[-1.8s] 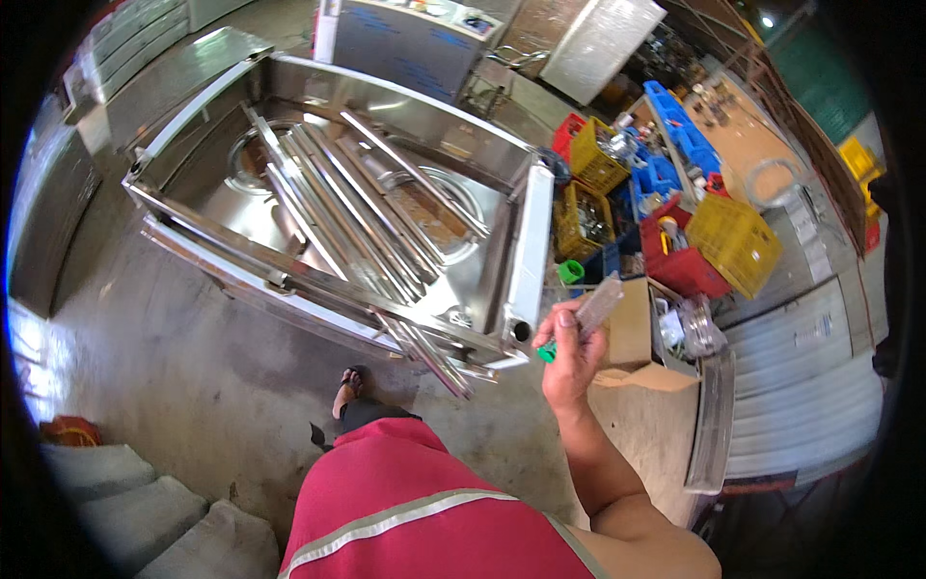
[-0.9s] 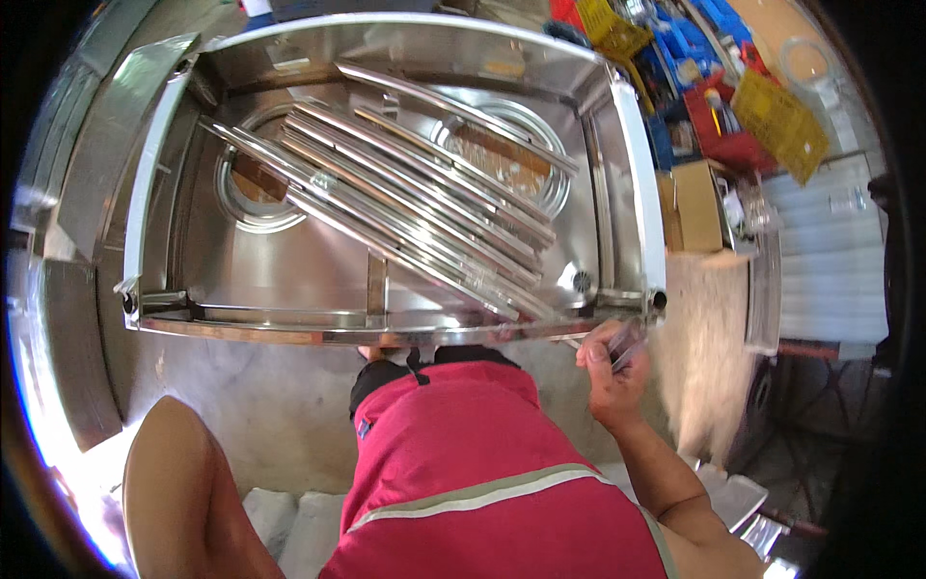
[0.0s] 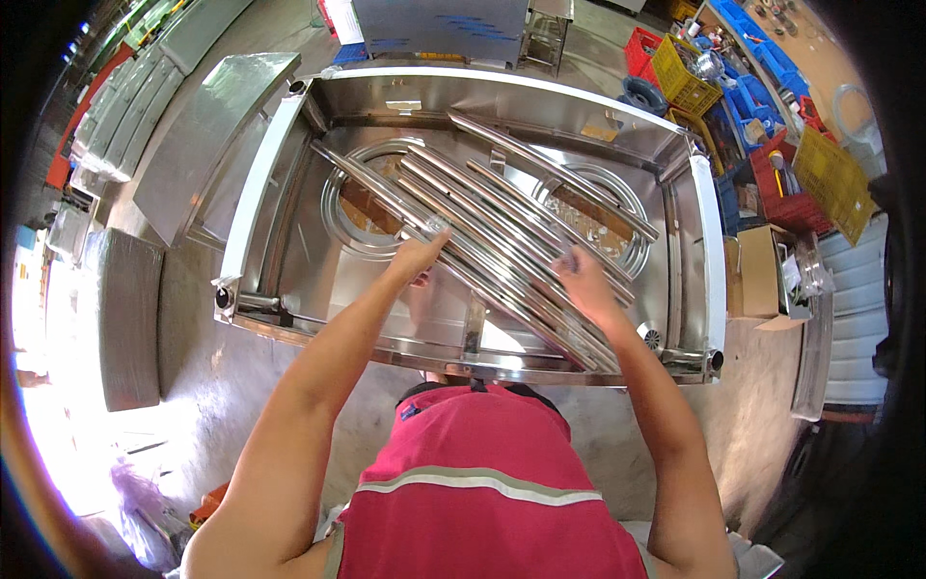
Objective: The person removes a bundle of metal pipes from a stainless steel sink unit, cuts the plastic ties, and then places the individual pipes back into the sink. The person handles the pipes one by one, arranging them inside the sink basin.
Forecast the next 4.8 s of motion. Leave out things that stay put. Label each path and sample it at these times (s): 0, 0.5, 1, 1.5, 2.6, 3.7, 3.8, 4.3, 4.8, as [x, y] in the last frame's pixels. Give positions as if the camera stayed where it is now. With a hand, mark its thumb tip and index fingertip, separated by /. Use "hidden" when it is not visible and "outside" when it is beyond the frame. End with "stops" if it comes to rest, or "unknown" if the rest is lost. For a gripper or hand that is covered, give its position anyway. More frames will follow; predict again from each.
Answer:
green-handled knife: [570, 262] [526, 274] [514, 273] [509, 270] hidden hidden [634, 309] stops
round steel pipe: [499, 297] [487, 292] [462, 289] [478, 295] [390, 158] [547, 192] stops
bundle of flat steel bars: [456, 253] [456, 253] [456, 253] [456, 253] [456, 253] [459, 291] [458, 288] [451, 289] [458, 281]
clear plastic wrap tie: hidden hidden hidden hidden [512, 348] [535, 324] [538, 329] [553, 329] [516, 318]
left hand: [450, 230]/[432, 260] [448, 239]/[439, 249] [444, 262]/[437, 258] [452, 211]/[456, 226] [194, 57]/[196, 73] [537, 348]/[510, 350] [535, 345]/[514, 346] [534, 335]/[521, 339] [446, 221]/[412, 235]
right hand: [555, 261]/[561, 265] [501, 290]/[521, 280] [495, 298]/[517, 285] [491, 291]/[512, 276] [504, 248]/[507, 254] [602, 306]/[611, 286] [569, 321]/[566, 286] [549, 346]/[540, 299] [545, 317]/[547, 296]

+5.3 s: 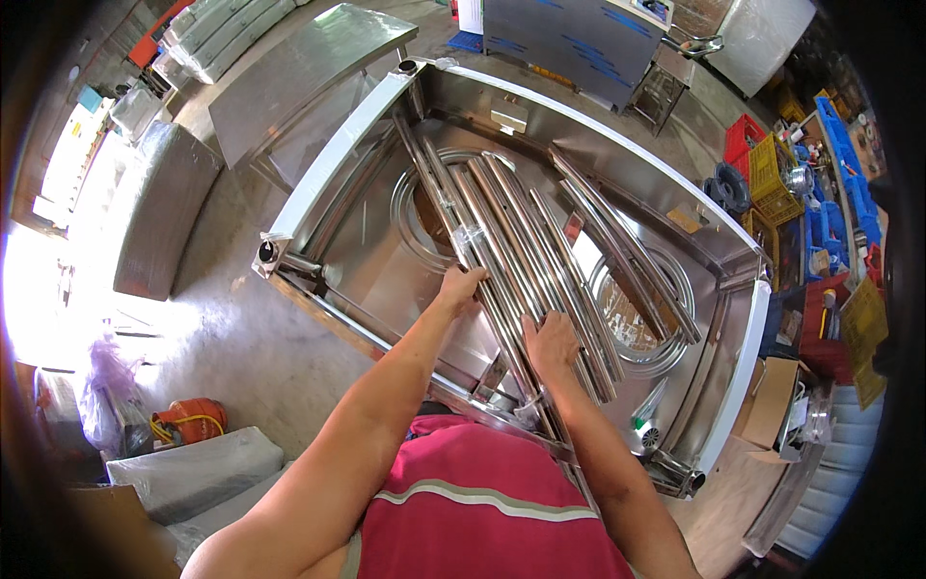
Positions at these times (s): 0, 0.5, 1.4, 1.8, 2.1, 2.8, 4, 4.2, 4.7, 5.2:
round steel pipe: [547, 272] [547, 272] [534, 293] [525, 285] [526, 280] [533, 295] [665, 293] [685, 311] [699, 323] [669, 317]
bundle of flat steel bars: [492, 304] [486, 289] [498, 302] [490, 295] [495, 286] [502, 299] [539, 332] [533, 323] stops
clear plastic wrap tie: [532, 408] [532, 408] [532, 408] [532, 408] [532, 408] [532, 408] [582, 411] [586, 407] [596, 403] [594, 385]
left hand: [486, 270]/[483, 266] [485, 271]/[489, 273] [483, 253]/[478, 261] [482, 255]/[477, 268] [477, 241]/[463, 235] [481, 234]/[479, 246] [568, 407]/[557, 395] [582, 402]/[571, 396] [591, 405]/[575, 404] [587, 388]/[577, 390]
right hand: [525, 320]/[548, 325] [522, 319]/[548, 324] [535, 320]/[553, 334] [501, 298]/[533, 291] [502, 280]/[534, 278] [519, 304]/[533, 301] [657, 285]/[665, 285] [679, 291]/[685, 294] [697, 310]/[698, 304] [664, 302]/[674, 317]

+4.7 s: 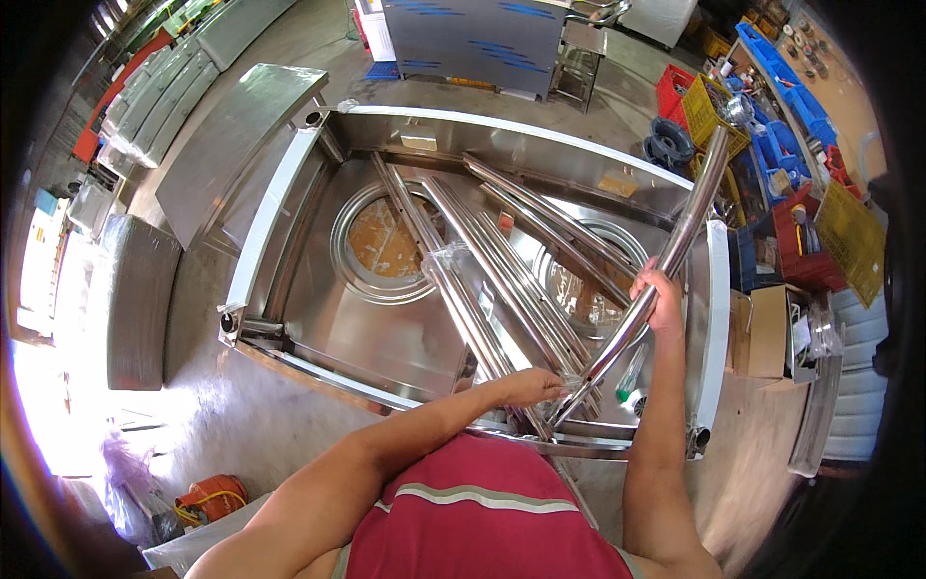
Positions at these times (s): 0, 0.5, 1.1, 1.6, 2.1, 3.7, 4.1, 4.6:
round steel pipe: [655, 284] [626, 286] [657, 306] [749, 370] [573, 229] [571, 254] stops
round steel pipe: [506, 282] [506, 282] [506, 282] [506, 282] [506, 282] [486, 273] [501, 274] [479, 272]
round steel pipe: hidden hidden hidden hidden hidden [452, 260] [452, 260] [464, 280]
bundle of flat steel bars: [470, 318] [470, 318] [470, 318] [470, 318] [470, 318] [433, 317] [439, 304] [460, 295]
clear plastic wrap tie: [567, 391] [562, 373] [551, 392] [527, 361] [523, 371] [537, 390] [537, 390] hidden
left hand: [566, 393]/[552, 396] [557, 378]/[550, 382] [544, 363]/[542, 373] [514, 327]/[511, 337] [511, 370]/[502, 350] [438, 290]/[432, 256] [446, 259]/[442, 244] [443, 231]/[445, 245]
right hand: [647, 272]/[648, 265] [613, 273]/[631, 285] [632, 308]/[639, 298] [762, 350]/[765, 339] [586, 271]/[605, 254] [486, 290]/[499, 271] [505, 295]/[523, 273] [464, 271]/[479, 259]

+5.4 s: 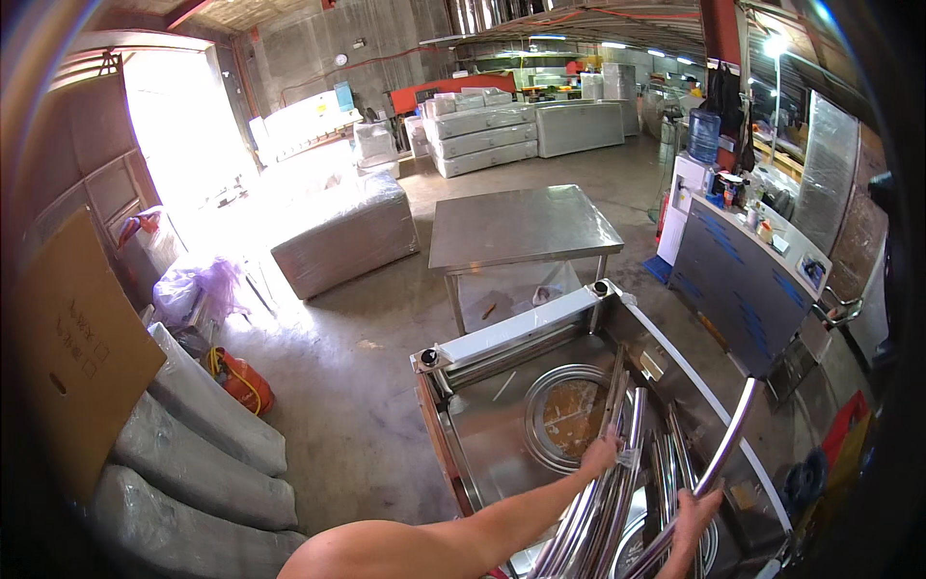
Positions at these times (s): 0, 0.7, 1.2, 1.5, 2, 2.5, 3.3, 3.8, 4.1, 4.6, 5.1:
round steel pipe: [703, 489] [716, 516] [717, 561] [661, 566] [704, 569] [673, 512] [682, 522] stops
round steel pipe: [622, 485] [636, 519] [636, 519] [636, 519] [636, 519] [636, 519] [606, 484] [634, 481] [635, 486] [641, 498] [678, 513]
bundle of flat steel bars: [590, 499] [590, 499] [590, 499] [590, 499] [581, 534] [571, 526] [571, 511] stops
clear plastic wrap tie: hidden outside outside outside outside outside [552, 571] stops
left hand: [611, 425]/[615, 441] outside/[590, 578] outside outside outside outside/[546, 577] [617, 450]/[605, 436] [638, 461]/[620, 448] [634, 462]/[627, 452] [622, 467]/[631, 467] [621, 441]/[631, 446]
right hand: [687, 497]/[722, 476] [725, 484]/[746, 492] [723, 536]/[746, 548] [645, 560]/[658, 568] [688, 567]/[697, 560] [661, 542]/[684, 537] [597, 486]/[611, 496] [612, 494]/[623, 511] [611, 498]/[623, 517] [623, 514]/[625, 523] [670, 500]/[659, 517]

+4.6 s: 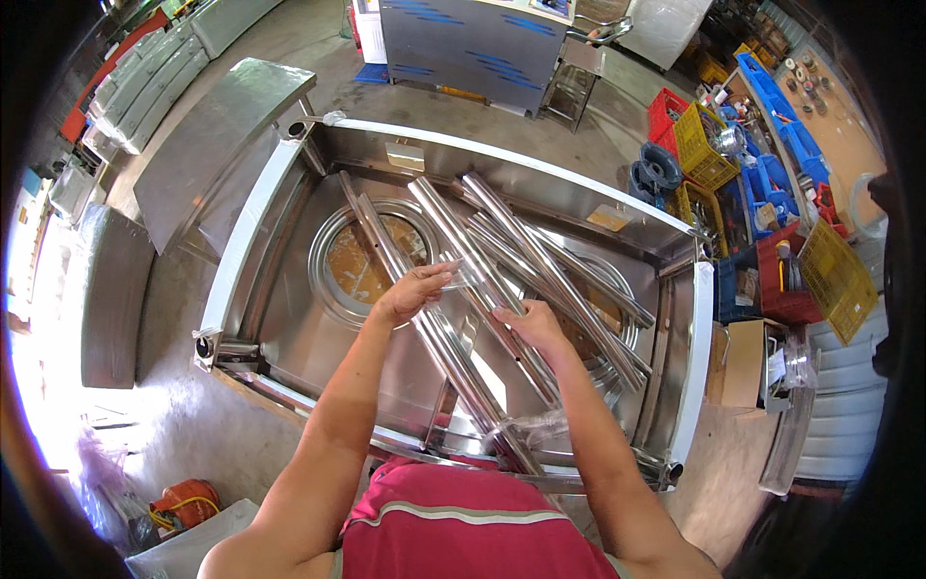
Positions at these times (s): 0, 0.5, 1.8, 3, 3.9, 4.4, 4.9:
round steel pipe: [495, 297] [551, 288] [648, 315] [735, 271] [759, 296] [704, 346] [625, 406]
thin steel pipe: [495, 326] [481, 310] [477, 284] stops
clear plastic wrap tie: [528, 427] [528, 427] [558, 415] [501, 372] [438, 432] stops
left hand: [451, 274]/[461, 265] [428, 249]/[443, 246] [547, 418]/[537, 417] [467, 375]/[451, 376] [582, 422]/[584, 398] [565, 430]/[574, 409] [538, 461]/[534, 449]
right hand: [495, 312]/[506, 316] [530, 270]/[535, 291] [640, 284]/[638, 279] [752, 230]/[751, 230] [778, 242]/[770, 227] [742, 258]/[735, 263] [641, 342]/[646, 331]

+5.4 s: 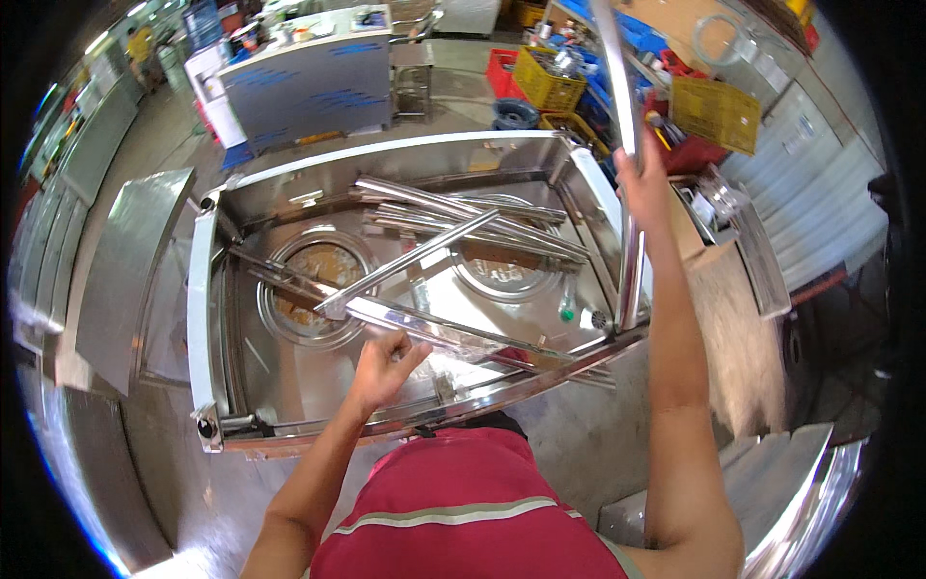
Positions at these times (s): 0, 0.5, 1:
round steel pipe: [632, 166] [475, 198] [447, 177]
thin steel pipe: [409, 259] [409, 259] [403, 278]
left hand: [423, 351]/[410, 356] [377, 351]/[374, 354] [334, 313]/[311, 326]
right hand: [613, 153]/[630, 128] [482, 209]/[466, 183] [399, 284]/[398, 270]

